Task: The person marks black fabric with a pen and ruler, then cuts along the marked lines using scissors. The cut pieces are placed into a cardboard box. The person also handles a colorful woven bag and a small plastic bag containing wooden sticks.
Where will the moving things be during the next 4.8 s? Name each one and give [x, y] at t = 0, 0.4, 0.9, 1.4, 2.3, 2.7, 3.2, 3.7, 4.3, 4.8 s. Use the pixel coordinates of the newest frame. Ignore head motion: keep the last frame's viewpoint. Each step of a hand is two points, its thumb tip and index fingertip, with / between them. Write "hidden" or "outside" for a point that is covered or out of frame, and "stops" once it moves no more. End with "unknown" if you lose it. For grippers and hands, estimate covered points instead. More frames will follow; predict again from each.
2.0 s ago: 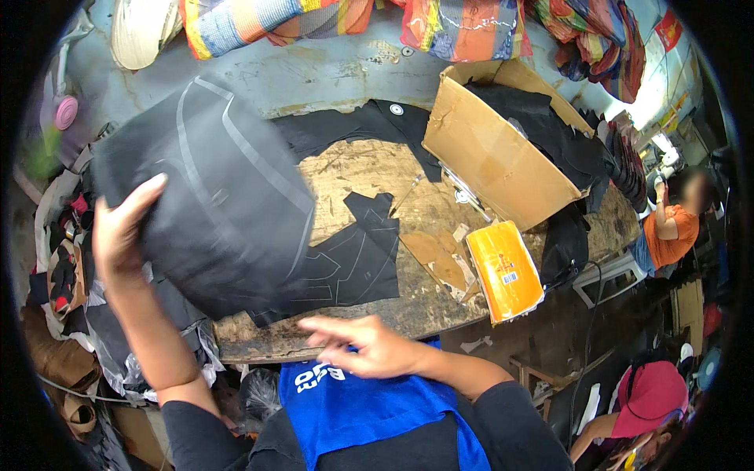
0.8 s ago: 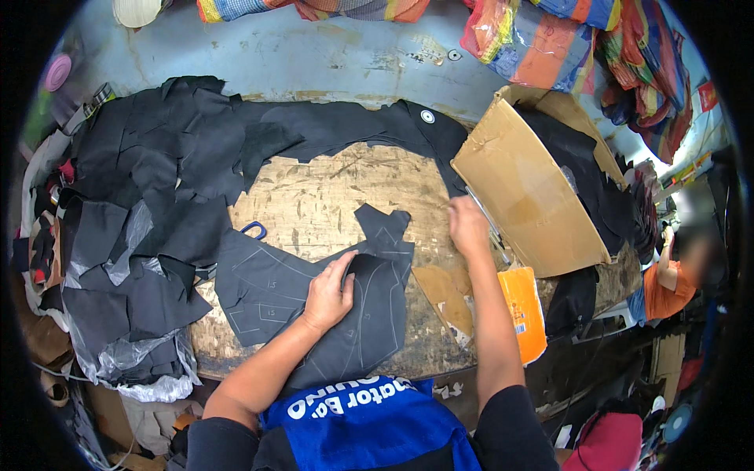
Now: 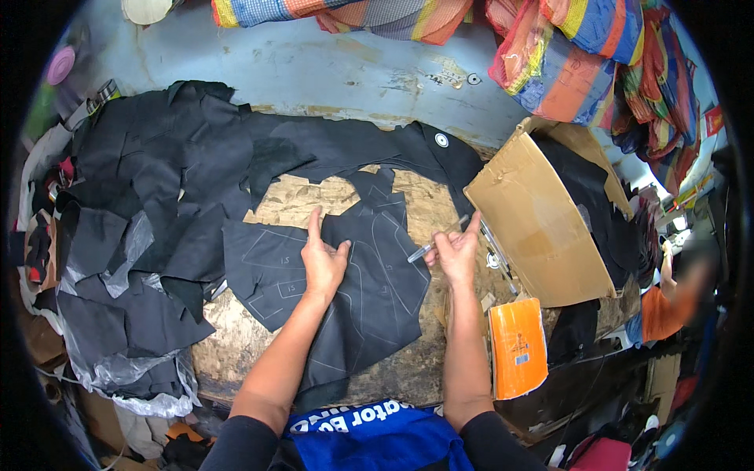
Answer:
marking pen with clear cap: [436, 241] [413, 209] [388, 222] [383, 226] [383, 227] [386, 230] [404, 231] [390, 248] [378, 247] [378, 247]
left hand: [347, 249]/[323, 220] [354, 261]/[345, 249] [340, 256]/[327, 238] [332, 254]/[324, 236] [335, 253]/[327, 236] [335, 253]/[327, 236] [342, 259]/[327, 235] [331, 256]/[323, 239] [328, 250]/[319, 250] [328, 251]/[320, 251]
right hand: [435, 230]/[472, 213] [409, 202]/[391, 195] [355, 223]/[367, 226] [348, 227]/[359, 238] [351, 227]/[361, 239] [356, 226]/[365, 238] [379, 224]/[387, 222] [355, 251]/[358, 245] [348, 252]/[351, 245] [348, 252]/[351, 245]

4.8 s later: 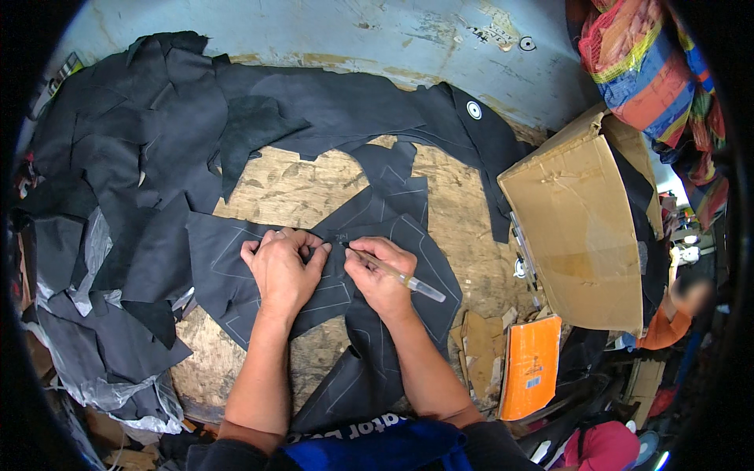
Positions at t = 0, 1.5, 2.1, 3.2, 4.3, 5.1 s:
marking pen with clear cap: [396, 273] [396, 275] [403, 277] [407, 278] [414, 278] [409, 286]
right hand: [349, 253]/[354, 245] [357, 249]/[362, 243] [359, 251]/[364, 246] [372, 249]/[376, 244] [379, 248]/[383, 243] [373, 254]/[377, 247]

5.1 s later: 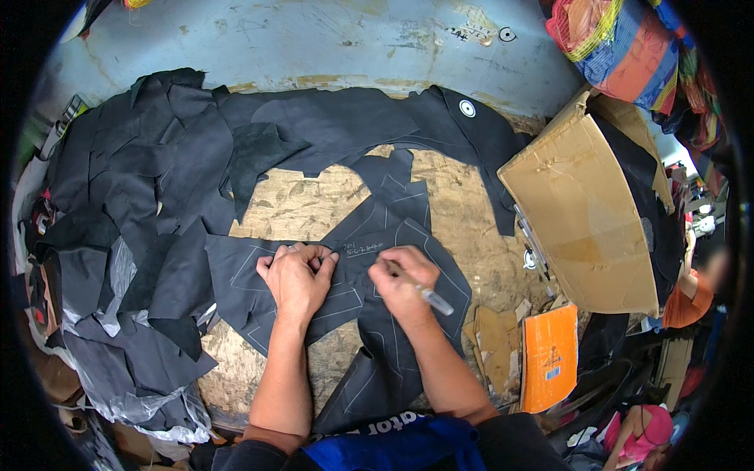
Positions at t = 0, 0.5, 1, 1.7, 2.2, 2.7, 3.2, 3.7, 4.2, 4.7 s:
marking pen with clear cap: [418, 287] [400, 283] [393, 284] [399, 282] [430, 271] [438, 234] [429, 230] [413, 231] [422, 231] [424, 228]
right hand: [382, 260]/[385, 253] [350, 271]/[353, 262] [348, 269]/[352, 261] [353, 268]/[355, 261] [372, 260]/[373, 255] [379, 217]/[386, 220] [374, 219]/[386, 233] [365, 223]/[381, 238] [375, 220]/[388, 237] [375, 221]/[390, 238]

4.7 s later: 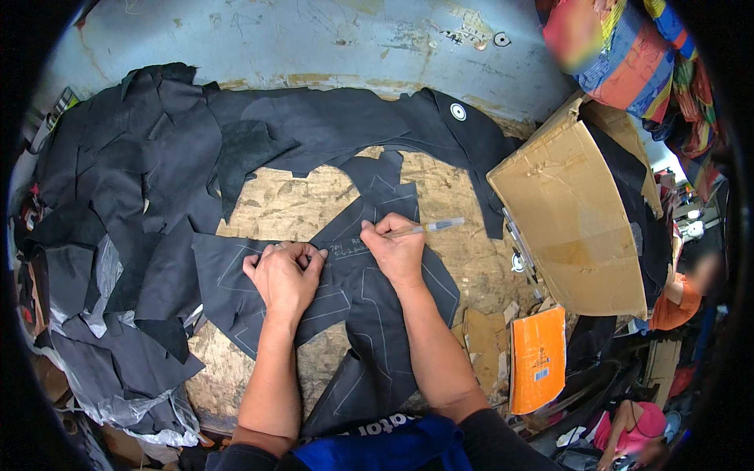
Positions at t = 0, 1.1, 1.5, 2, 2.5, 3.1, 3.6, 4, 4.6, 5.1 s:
marking pen with clear cap: [412, 230] [418, 230] [444, 238] [397, 287] [393, 290] [399, 291] [402, 293] [404, 290] [412, 291] [419, 290]
left hand: [323, 255]/[312, 260] [323, 255]/[313, 259] [323, 256]/[314, 260] [330, 276]/[313, 259] [329, 285]/[313, 258] stops
right hand: [364, 223]/[378, 239] [375, 220]/[387, 239] [390, 217]/[401, 234] [348, 270]/[354, 262] [348, 271]/[352, 263] [354, 268]/[358, 263] [361, 267]/[365, 263] [363, 265]/[367, 261] [370, 265]/[376, 261] [375, 266]/[380, 262]

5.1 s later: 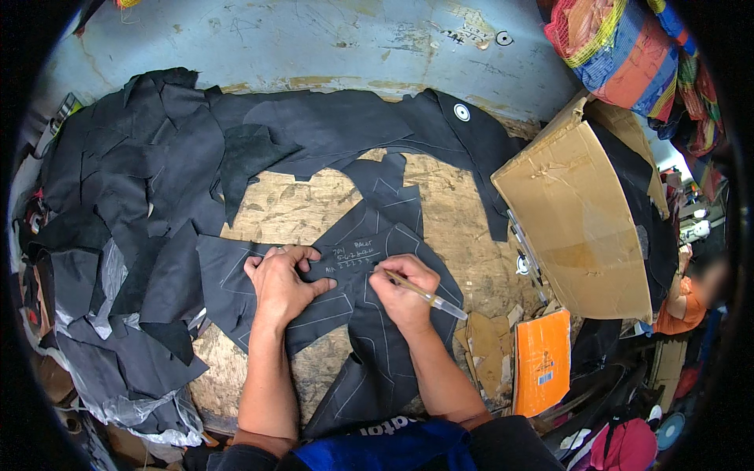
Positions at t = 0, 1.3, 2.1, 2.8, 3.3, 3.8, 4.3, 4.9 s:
marking pen with clear cap: [422, 293] [448, 285] [468, 265] [443, 257] [438, 260] [444, 262] [438, 262] [482, 275]
left hand: [331, 289]/[314, 262] [331, 288]/[314, 261] [318, 273]/[309, 267] stops
right hand: [378, 269]/[383, 265] [400, 257]/[404, 255] [429, 233]/[436, 234] [387, 246]/[403, 263] [388, 247]/[400, 264] [392, 243]/[402, 260] [392, 246]/[404, 264] [460, 229]/[441, 234]

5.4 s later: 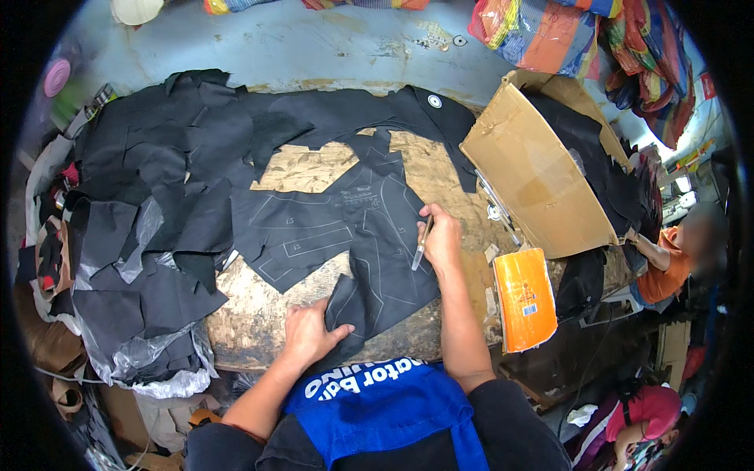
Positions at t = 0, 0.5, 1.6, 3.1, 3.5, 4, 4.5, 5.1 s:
black leather piece with traced outlines: [348, 241] [341, 202] [378, 210] [304, 285] [301, 276] [316, 272] [360, 247] [365, 222]
marking pen with clear cap: [422, 243] [448, 184] [458, 202] [358, 318] [360, 304] [415, 269] [453, 283] [343, 285]
left hand: [347, 328]/[329, 305] [262, 266]/[238, 216] [299, 285]/[275, 257] [245, 317]/[234, 305] [254, 307]/[259, 296] [259, 301]/[255, 289] [312, 267]/[302, 232] [285, 279]/[278, 262]
right hand: [420, 225]/[425, 214] [424, 162]/[440, 158] [423, 189]/[445, 172] [349, 330]/[342, 284] [347, 302]/[342, 278] [377, 252]/[370, 242] [449, 248]/[464, 236] [337, 277]/[346, 244]

